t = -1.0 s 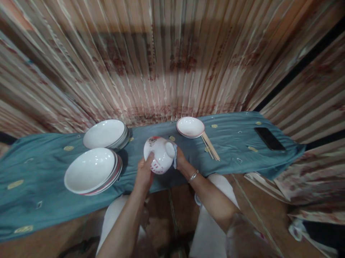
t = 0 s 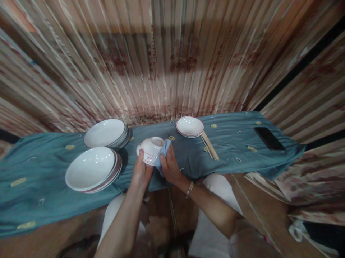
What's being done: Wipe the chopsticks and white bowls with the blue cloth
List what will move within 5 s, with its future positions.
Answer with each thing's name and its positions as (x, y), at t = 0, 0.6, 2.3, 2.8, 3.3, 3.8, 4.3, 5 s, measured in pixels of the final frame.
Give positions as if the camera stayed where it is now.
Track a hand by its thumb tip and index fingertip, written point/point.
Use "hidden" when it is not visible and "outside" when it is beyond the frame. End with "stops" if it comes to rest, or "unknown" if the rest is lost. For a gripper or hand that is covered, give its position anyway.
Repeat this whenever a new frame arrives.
white bowl with red floral pattern: (151, 150) (155, 149) (158, 153) (156, 152) (164, 149) (170, 148) (160, 157) (161, 155)
light blue cloth: (163, 151) (156, 153) (175, 154) (179, 155) (173, 153) (166, 152) (166, 157) (151, 160)
left hand: (142, 149)/(146, 142) (150, 147)/(154, 146) (156, 153)/(158, 153) (149, 149)/(153, 149) (152, 151)/(155, 149) (155, 152)/(154, 148) (153, 154)/(151, 149) (143, 151)/(151, 150)
right hand: (161, 156)/(166, 142) (154, 161)/(157, 143) (167, 140)/(162, 146) (170, 143)/(167, 146) unknown

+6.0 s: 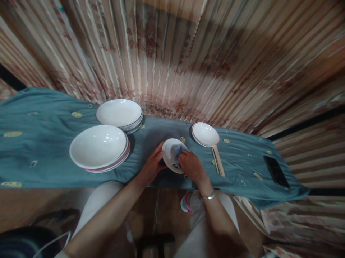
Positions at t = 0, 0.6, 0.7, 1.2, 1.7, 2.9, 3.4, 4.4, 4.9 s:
light blue cloth: (178, 153) (170, 156) (170, 155) (181, 151) (182, 174) (183, 147) (178, 155) (194, 178) (188, 179)
right hand: (179, 158)/(178, 162) (172, 157)/(165, 154) (172, 155)/(166, 150) (181, 155)/(178, 152) (175, 165)/(178, 173) (180, 155)/(176, 149) (173, 164)/(171, 160) (190, 167)/(198, 176) (184, 162)/(189, 171)

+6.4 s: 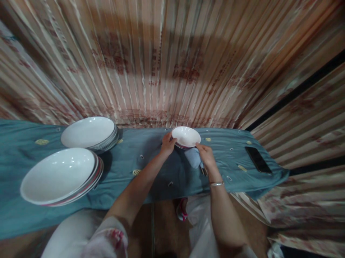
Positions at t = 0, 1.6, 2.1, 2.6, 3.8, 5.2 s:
white bowl with red floral pattern: (58, 176) (55, 178) (57, 177) (119, 153) (140, 163) (146, 166)
light blue cloth: (194, 158) (122, 177) (117, 175) (151, 175) (145, 161) (151, 151)
right hand: (196, 143)/(199, 152) (90, 166)/(103, 162) (96, 159)/(98, 159) (146, 152)/(151, 158) (149, 161)/(144, 155) (152, 161)/(146, 149)

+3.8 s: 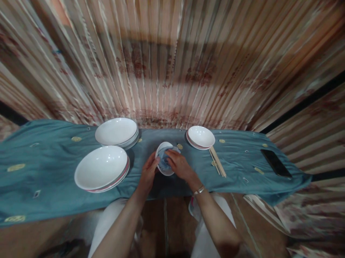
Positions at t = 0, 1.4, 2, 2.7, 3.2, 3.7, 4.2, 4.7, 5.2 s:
white bowl with red floral pattern: (167, 158) (170, 161) (171, 161) (172, 161) (172, 161) (173, 161) (172, 160) (173, 162) (174, 163)
light blue cloth: (165, 158) (170, 149) (171, 163) (168, 161) (177, 157) (175, 179) (168, 176) (168, 162) (173, 154)
left hand: (161, 157)/(160, 152) (164, 160)/(163, 155) (163, 159)/(163, 155) (166, 161)/(165, 154) (166, 162)/(165, 154) (165, 160)/(164, 154) (162, 159)/(163, 154) (167, 161)/(165, 155) (169, 163)/(168, 155)
right hand: (169, 159)/(164, 153) (171, 158)/(166, 147) (172, 167)/(167, 167) (168, 162)/(163, 154) (174, 162)/(171, 159) (172, 169)/(172, 175) (167, 168)/(161, 166) (171, 164)/(164, 152) (177, 158)/(173, 145)

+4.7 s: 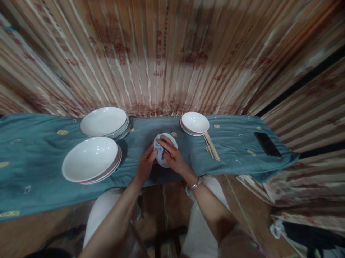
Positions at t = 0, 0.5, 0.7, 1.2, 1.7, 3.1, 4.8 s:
light blue cloth: (160, 150) (166, 142) (168, 143) (175, 155) (165, 165) (163, 163) (173, 173)
right hand: (163, 152)/(155, 141) (170, 146)/(166, 134) (173, 148)/(168, 137) (175, 156)/(171, 157) (163, 161)/(158, 160) (162, 163)/(156, 160) (168, 168)/(164, 166)

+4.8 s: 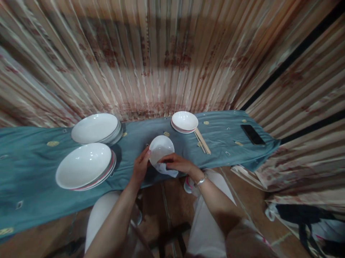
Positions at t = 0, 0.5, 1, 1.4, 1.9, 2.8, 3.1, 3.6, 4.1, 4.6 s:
white bowl with red floral pattern: (162, 152) (161, 152) (163, 153) (162, 154) (161, 155) (153, 161) (149, 155) (142, 150) (145, 147) (153, 147)
light blue cloth: (168, 170) (175, 148) (154, 142) (160, 141) (167, 140) (154, 147) (163, 146) (153, 162) (150, 165) (168, 146)
left hand: (151, 150)/(152, 146) (151, 151)/(152, 146) (154, 154)/(156, 151) (155, 153)/(155, 146) (153, 157)/(152, 149) (149, 152)/(143, 145) (137, 148)/(134, 147) (125, 147)/(124, 145) (133, 147)/(129, 142) (135, 148)/(134, 141)
right hand: (162, 166)/(159, 165) (173, 142)/(171, 146) (156, 151)/(146, 144) (164, 142)/(157, 135) (171, 144)/(167, 138) (158, 147)/(153, 142) (165, 149)/(161, 148) (150, 160)/(152, 160) (150, 159)/(151, 160) (166, 147)/(168, 152)

